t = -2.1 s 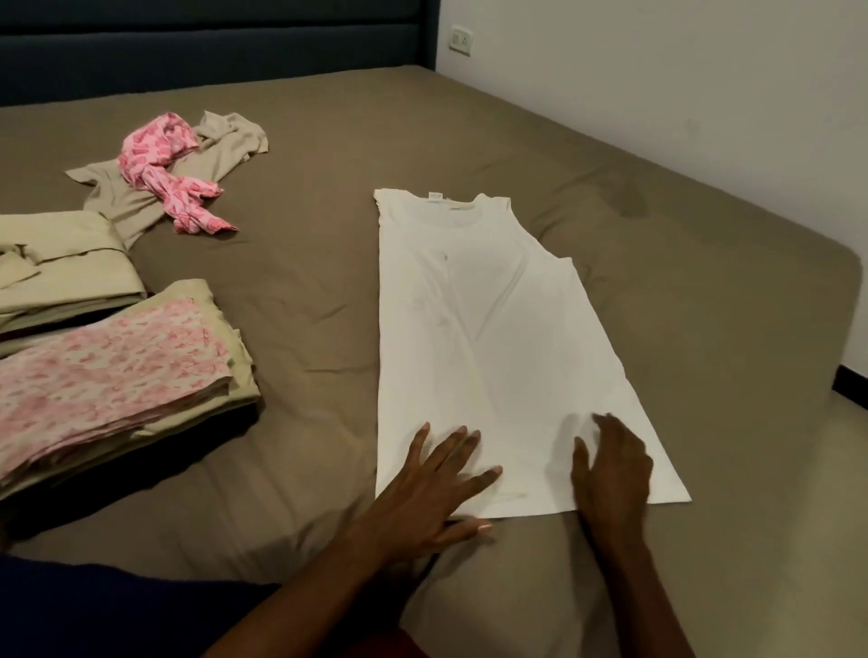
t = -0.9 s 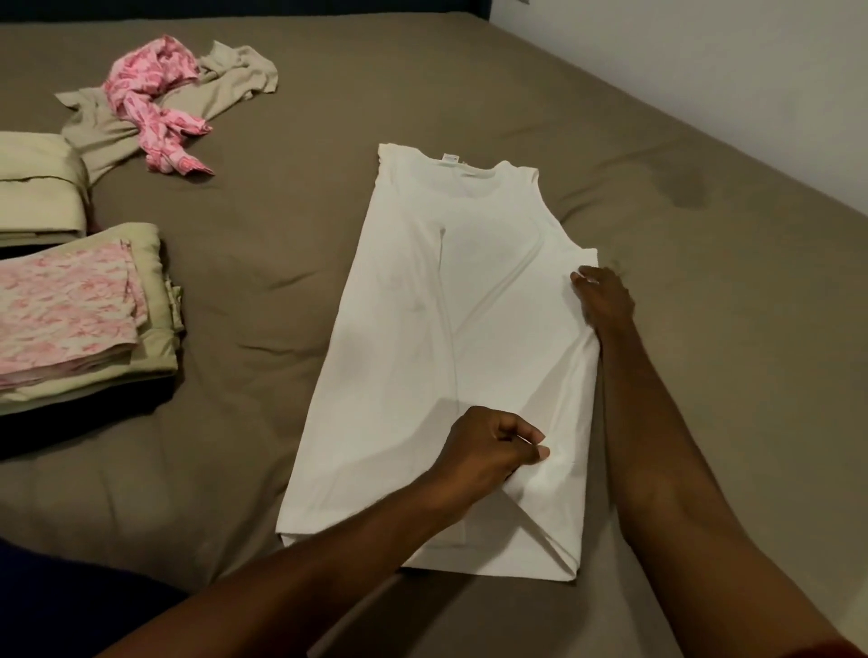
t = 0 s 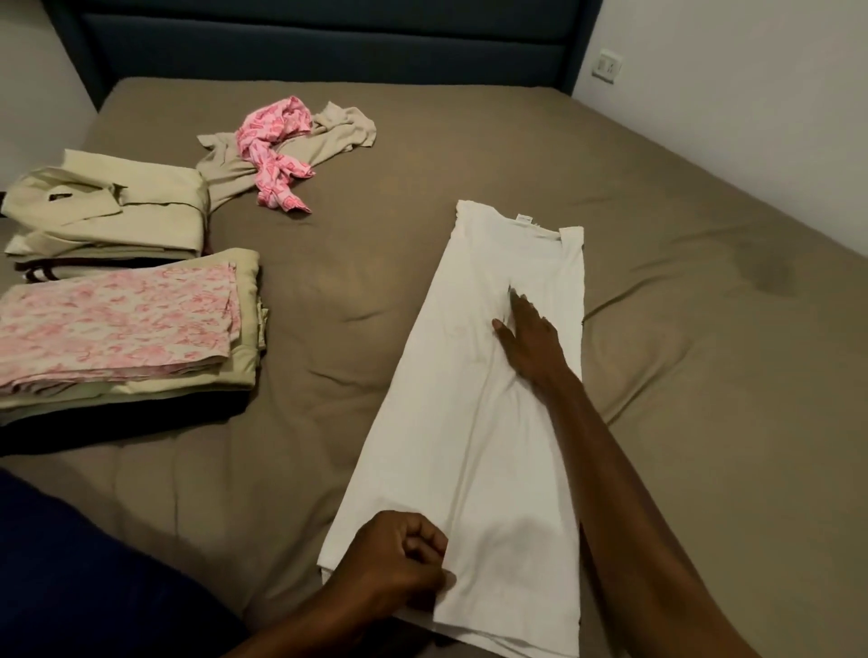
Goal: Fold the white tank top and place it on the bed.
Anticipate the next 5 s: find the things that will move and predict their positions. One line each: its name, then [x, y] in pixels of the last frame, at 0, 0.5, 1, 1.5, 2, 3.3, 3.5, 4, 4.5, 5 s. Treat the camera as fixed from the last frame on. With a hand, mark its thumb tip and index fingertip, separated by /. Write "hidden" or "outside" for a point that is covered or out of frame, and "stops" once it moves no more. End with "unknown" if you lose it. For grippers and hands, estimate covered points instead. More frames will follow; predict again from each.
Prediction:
white tank top with mountain print: [486, 393] [474, 397] [462, 402] [471, 370] [495, 310] [437, 397] [442, 396] [444, 400] [435, 395] [435, 395]
left hand: [450, 584]/[443, 561] [451, 614]/[437, 571] [321, 462]/[346, 448] [378, 454]/[399, 449] [428, 344]/[415, 363] [399, 388]/[387, 378] [403, 375]/[388, 368] [397, 371]/[379, 355] [385, 363]/[392, 345] [336, 399]/[361, 370]
right hand: [496, 324]/[515, 295] [504, 512]/[542, 464] [577, 636]/[555, 592] [569, 486]/[545, 482] [566, 379]/[567, 420] [488, 422]/[492, 415] [499, 415]/[499, 408] [516, 414]/[543, 397] [534, 417]/[555, 400] [534, 487]/[541, 444]

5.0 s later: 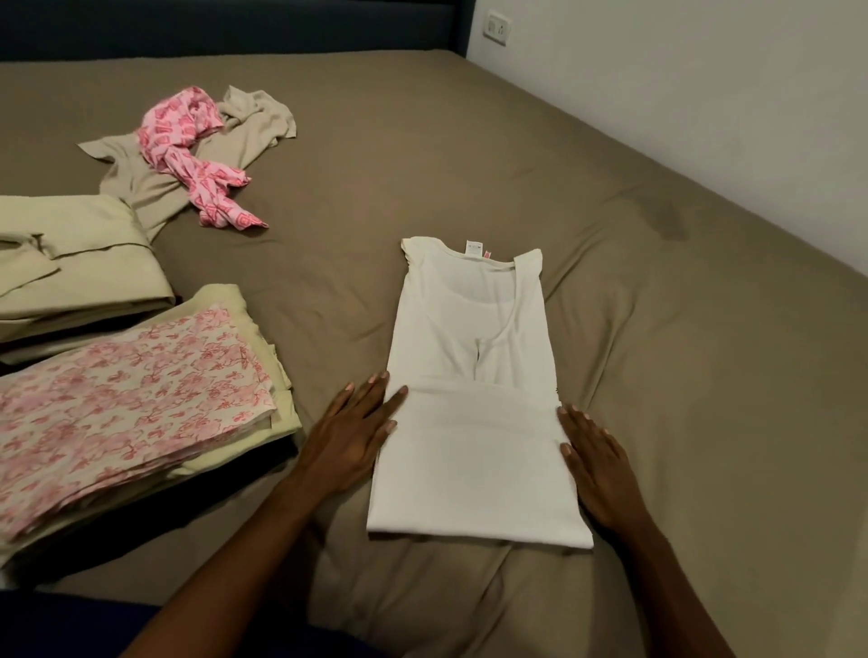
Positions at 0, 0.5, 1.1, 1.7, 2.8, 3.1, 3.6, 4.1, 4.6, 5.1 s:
white tank top with mountain print: [476, 393] [479, 395] [477, 319] [466, 372] [450, 422] [453, 425] [451, 417] [455, 409] [453, 416] [451, 427]
left hand: [388, 418]/[400, 385] [390, 479]/[409, 444] [420, 336]/[418, 335] [395, 376]/[364, 411] [418, 435]/[392, 385] [410, 413]/[389, 386] [394, 307]/[369, 302] [405, 300]/[404, 291] [402, 299]/[389, 306] [405, 301]/[397, 302]
right hand: [571, 446]/[565, 411] [564, 489]/[551, 460] [545, 359]/[538, 370] [553, 447]/[549, 445] [479, 455]/[506, 416] [453, 442]/[477, 401] [394, 345]/[415, 311] [401, 343]/[428, 309] [393, 351]/[416, 314] [395, 352]/[410, 318]

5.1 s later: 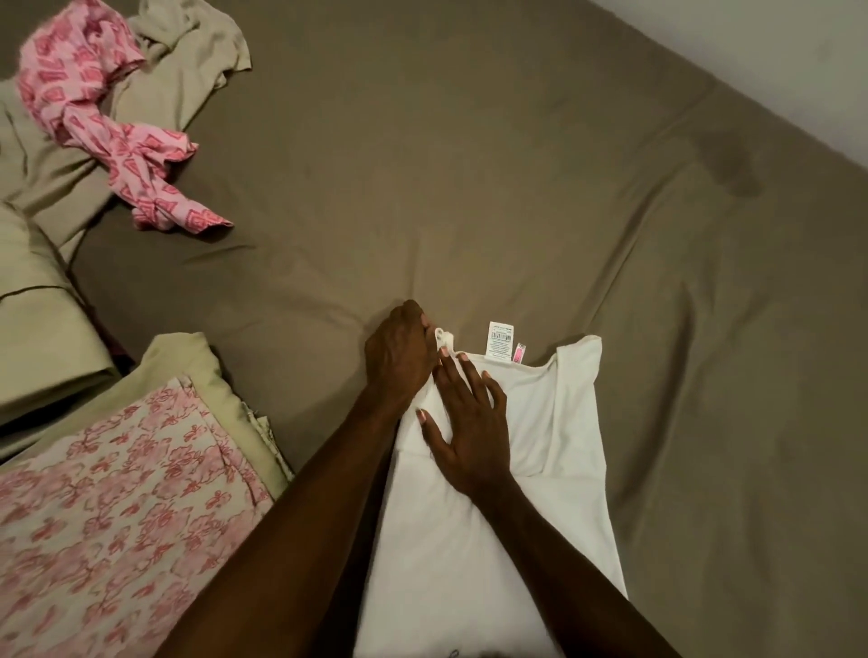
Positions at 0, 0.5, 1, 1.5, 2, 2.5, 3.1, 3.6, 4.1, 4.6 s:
white tank top with mountain print: [499, 491] [495, 494] [495, 494] [501, 501] [533, 466] [507, 381] [505, 478] [496, 500] [496, 500] [504, 494]
left hand: [430, 328]/[418, 327] [370, 476]/[411, 412] [339, 583]/[402, 532] [353, 576]/[405, 532] [420, 542]/[425, 499] [414, 350]/[405, 371] [380, 460]/[372, 476] [484, 478]/[464, 416] [485, 542]/[386, 429] [419, 486]/[389, 482]
right hand: [426, 407]/[441, 359] [453, 398]/[446, 362] [621, 602]/[618, 555] [599, 634]/[595, 559] [651, 521]/[650, 525] [599, 397]/[599, 401] [621, 480]/[623, 467] [527, 478]/[546, 425] [549, 463]/[564, 412] [584, 453]/[586, 450]

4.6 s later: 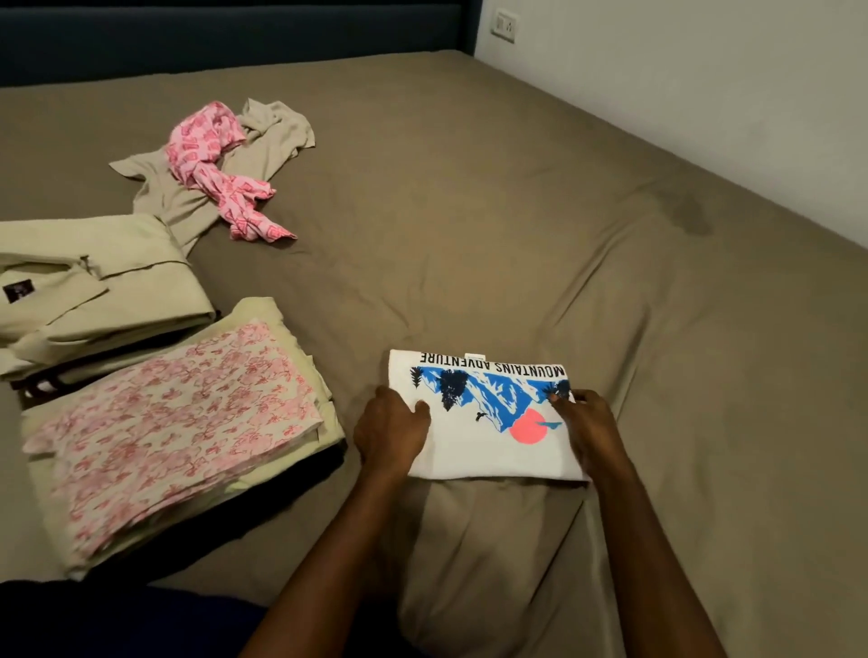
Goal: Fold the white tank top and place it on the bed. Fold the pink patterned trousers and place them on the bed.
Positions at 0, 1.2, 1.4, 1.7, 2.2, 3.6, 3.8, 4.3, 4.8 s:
white tank top with mountain print: [486, 415] [369, 340] [226, 305] [77, 245] [70, 278] [63, 275] stops
pink patterned trousers: [217, 170] [217, 170] [217, 170] [217, 170] [217, 170] [220, 174] [236, 168] [343, 248] [407, 332]
left hand: [420, 402]/[399, 405] [305, 263]/[287, 287] [171, 218]/[151, 248] [24, 149]/[27, 179] [57, 194]/[53, 217] [227, 180]/[195, 178] [238, 185]/[240, 188] [290, 288]/[317, 281] [409, 306]/[388, 335]
right hand: [551, 394]/[556, 399] [449, 356]/[436, 347] [311, 323]/[299, 316] [157, 277]/[161, 266] [146, 295]/[152, 292] [270, 245]/[266, 234] [281, 209]/[268, 213] [373, 258]/[366, 230] [488, 296]/[448, 312]

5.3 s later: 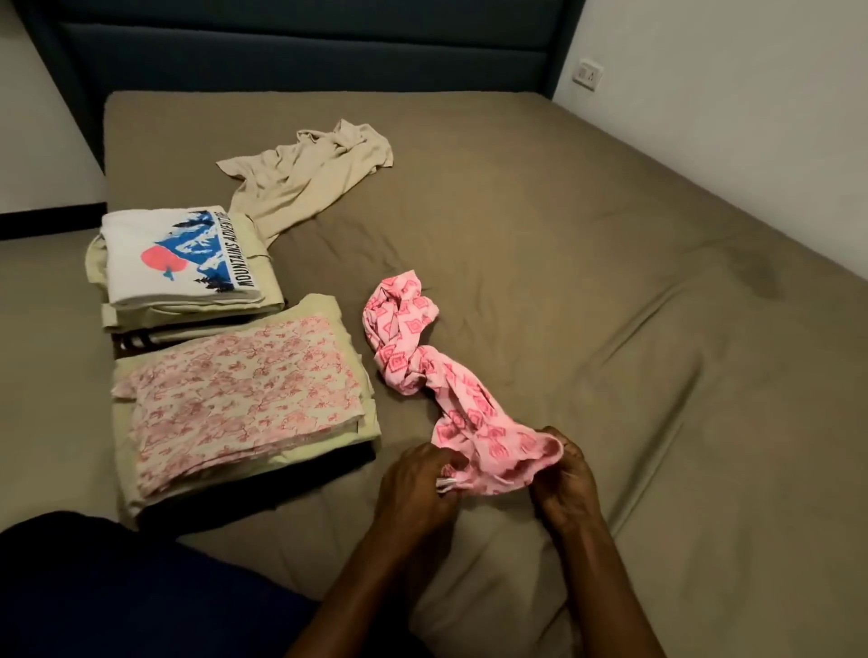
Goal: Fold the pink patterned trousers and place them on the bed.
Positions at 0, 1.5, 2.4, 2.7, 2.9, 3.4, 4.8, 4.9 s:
pink patterned trousers: [450, 393] [456, 419] [473, 393] [464, 283] [510, 153] [592, 26] [539, 152] [558, 85]
left hand: [462, 493]/[463, 459] [466, 494]/[429, 489] [402, 343]/[407, 353] [414, 168]/[430, 187] outside/[461, 19] outside [493, 47]/[492, 58] outside
right hand: [527, 447]/[521, 440] [525, 437]/[522, 433] [598, 421]/[576, 417] [597, 239]/[572, 238] [643, 72]/[623, 76] [772, 21]/outside [681, 90]/[658, 94] [728, 19]/[702, 22]

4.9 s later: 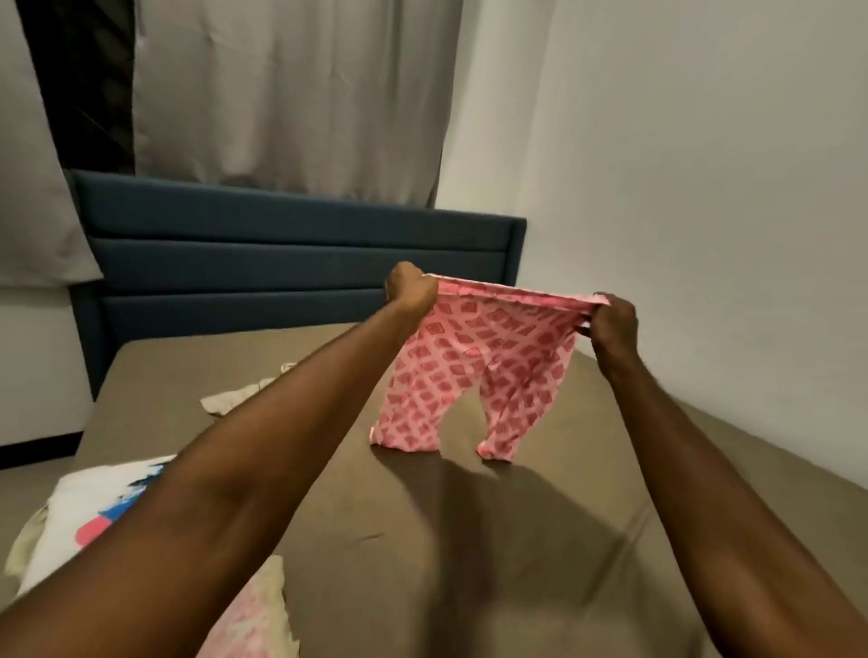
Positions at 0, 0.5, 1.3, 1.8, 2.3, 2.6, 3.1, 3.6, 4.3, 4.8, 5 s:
pink patterned trousers: [481, 355] [499, 488] outside outside outside [468, 636] [466, 594] [474, 594] [471, 588] stops
left hand: [421, 289]/[426, 296] [394, 497]/[396, 495] outside outside outside [498, 542]/[492, 544] [523, 497]/[513, 503] [583, 503]/[582, 502] [491, 466]/[491, 477] [476, 461]/[478, 471] [488, 455]/[482, 446]
right hand: [596, 316]/[579, 316] [649, 524]/[635, 502] outside outside [533, 568]/[546, 576] [524, 535]/[527, 529] [543, 527]/[546, 529] [568, 527]/[569, 519] [569, 519]/[569, 511] [558, 532]/[548, 522] [540, 533]/[544, 526]

